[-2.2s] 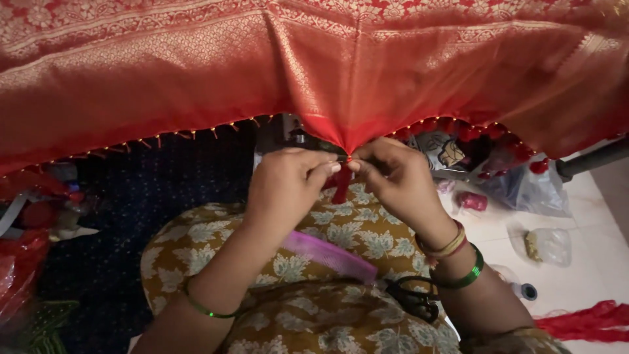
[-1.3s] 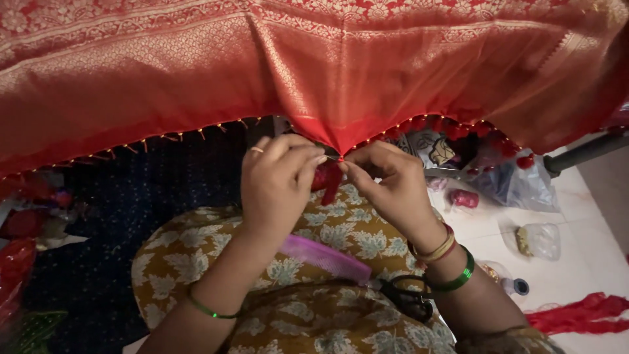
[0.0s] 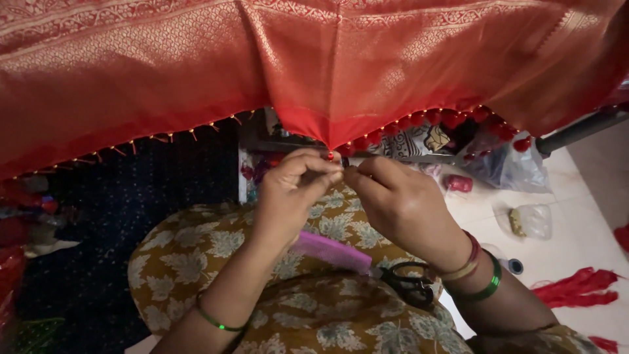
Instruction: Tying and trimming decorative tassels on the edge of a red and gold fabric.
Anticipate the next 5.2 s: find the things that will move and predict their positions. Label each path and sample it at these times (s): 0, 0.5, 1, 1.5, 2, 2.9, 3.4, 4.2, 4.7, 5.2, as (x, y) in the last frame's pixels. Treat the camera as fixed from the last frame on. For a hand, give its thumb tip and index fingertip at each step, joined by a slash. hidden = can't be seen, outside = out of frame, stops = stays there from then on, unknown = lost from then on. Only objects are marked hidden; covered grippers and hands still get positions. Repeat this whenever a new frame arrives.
red and gold fabric: (310, 59) (316, 54) (314, 56) (315, 56) (324, 57) (317, 54) (318, 56) (316, 48) (317, 51) (322, 56)
left hand: (335, 177)/(338, 172) (335, 172)/(336, 165) (331, 166)/(326, 169) (336, 174)/(336, 174) (352, 190)/(346, 183) (326, 162)/(319, 166) (330, 173)/(327, 171) (329, 160)/(327, 160) (336, 167)/(336, 171) (348, 180)/(343, 174)
right hand: (359, 188)/(350, 176) (351, 165)/(345, 139) (345, 171)/(332, 158) (350, 180)/(347, 167) (363, 158)/(366, 153) (368, 178)/(350, 164) (366, 176)/(357, 165) (346, 165)/(343, 155) (365, 169)/(357, 159) (361, 180)/(362, 171)

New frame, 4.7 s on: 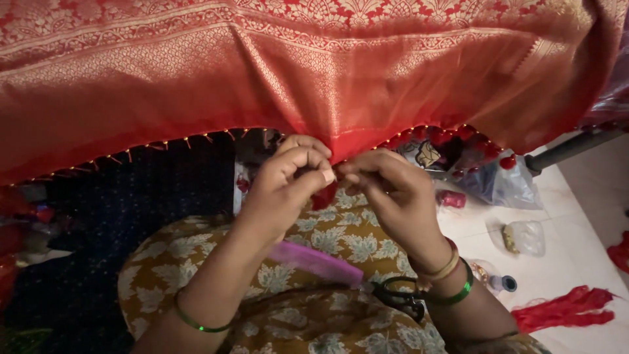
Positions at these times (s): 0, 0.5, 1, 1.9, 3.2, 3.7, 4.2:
red and gold fabric: (310, 69) (313, 74) (315, 75) (314, 72) (306, 61) (299, 61) (294, 59)
black-handled scissors: (385, 293) (385, 293) (385, 293) (385, 293) (370, 308) (438, 326) (392, 213)
red thread bundle: (323, 197) (322, 197) (323, 197) (327, 198) (312, 191) (310, 172) (314, 190)
left hand: (328, 176)/(327, 181) (339, 189)/(334, 183) (340, 191)/(336, 186) (334, 184)/(327, 181) (323, 150)/(318, 150) (308, 138)/(304, 139) (310, 155)/(306, 158)
right hand: (355, 179)/(348, 169) (352, 189)/(352, 181) (359, 191)/(360, 171) (358, 185)/(360, 184) (392, 329)/(384, 310) (438, 353)/(429, 326) (424, 258)/(422, 255)

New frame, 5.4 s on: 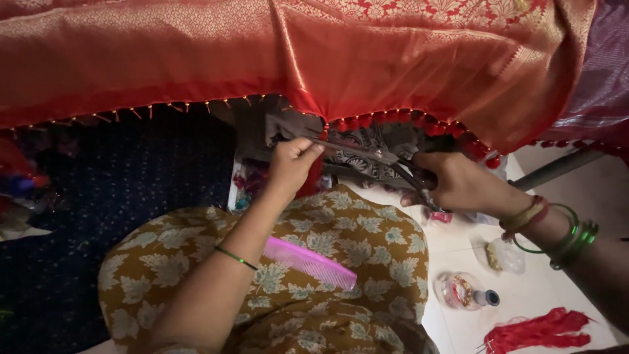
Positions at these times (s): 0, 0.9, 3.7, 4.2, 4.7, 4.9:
red and gold fabric: (300, 54) (307, 84) stops
black-handled scissors: (388, 159) (380, 291) stops
red thread bundle: (312, 177) (270, 255) hidden (335, 62) (411, 25) (436, 13)
left hand: (321, 147)/(323, 148) (264, 290)/(275, 290) unknown
right hand: (404, 205)/(421, 180) (376, 286)/(358, 278) unknown

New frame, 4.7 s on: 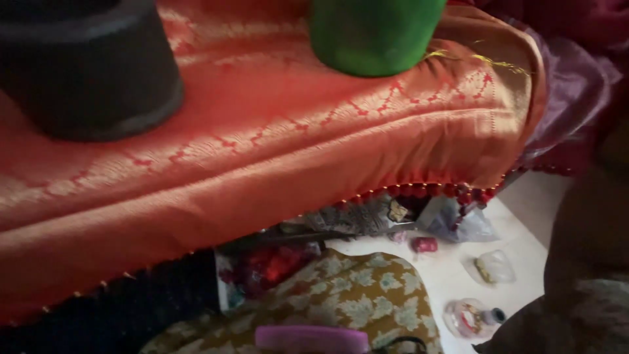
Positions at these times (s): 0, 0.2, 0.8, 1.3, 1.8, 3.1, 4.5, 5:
red thread bundle: (340, 111) (359, 96) (424, 45) (458, 153) (509, 312) hidden hidden hidden
red thread bundle: hidden hidden hidden hidden hidden hidden outside (374, 330)
green plastic container: (375, 34) (385, 28) (360, 22) hidden hidden hidden hidden hidden
gold thread bundle: (486, 59) (486, 59) (350, 129) (270, 170) (193, 256) stops
right hand: (322, 6)/(327, 22) (381, 0)/(384, 16) (481, 100)/(482, 100) unknown

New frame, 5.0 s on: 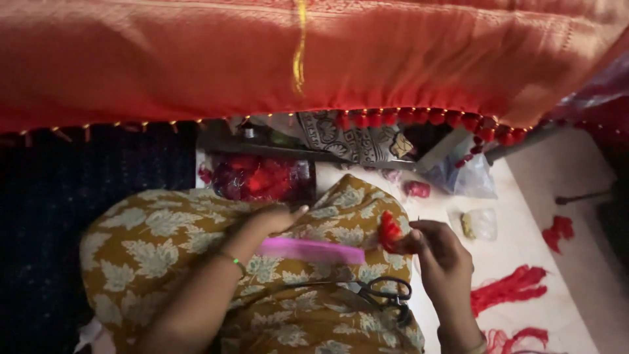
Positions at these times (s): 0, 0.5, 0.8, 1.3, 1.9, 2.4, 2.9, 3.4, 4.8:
red and gold fabric: (295, 54) (295, 54) (295, 54) (287, 57) (288, 73) (300, 88) (300, 92) (302, 94) (325, 81)
red thread bundle: (391, 232) (402, 254) (396, 246) (376, 229) (363, 195) hidden hidden hidden (360, 171)
left hand: (306, 206)/(279, 232) (306, 224)/(299, 229) (301, 174)/(299, 163) (314, 134)/(318, 133) (314, 159)/(317, 154) (332, 180)/(330, 169) (336, 182)/(333, 180) (333, 184)/(333, 183) (367, 181)/(371, 171)
right hand: (416, 234)/(414, 227) (420, 249)/(416, 241) (407, 230)/(408, 224) (387, 208)/(392, 200) (374, 178)/(370, 170) (365, 178)/(354, 164) (363, 172)/(355, 162) (361, 172)/(351, 162) (380, 171)/(389, 164)

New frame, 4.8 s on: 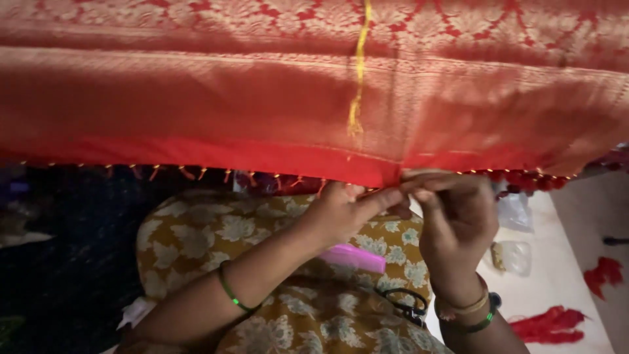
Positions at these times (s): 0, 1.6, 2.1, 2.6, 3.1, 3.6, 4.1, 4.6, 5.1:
red and gold fabric: (354, 88) (337, 86) (333, 88) (328, 65) (327, 104) (334, 77) (339, 50) (335, 47) (325, 52)
pink comb: (349, 258) (349, 258) (349, 258) (349, 258) (349, 258) (320, 254) (415, 218) (423, 204) (417, 177)
red thread bundle: (393, 187) (504, 146) (353, 240) (355, 176) (368, 197) (349, 162) (354, 178) (356, 167) (342, 180)
left hand: (398, 196)/(401, 186) (361, 187)/(367, 185) (361, 181)/(369, 177) (349, 180)/(355, 175) (366, 157)/(373, 161) (364, 133)/(374, 140) (365, 143)/(371, 151) (364, 146)/(369, 153) (355, 143)/(360, 147)

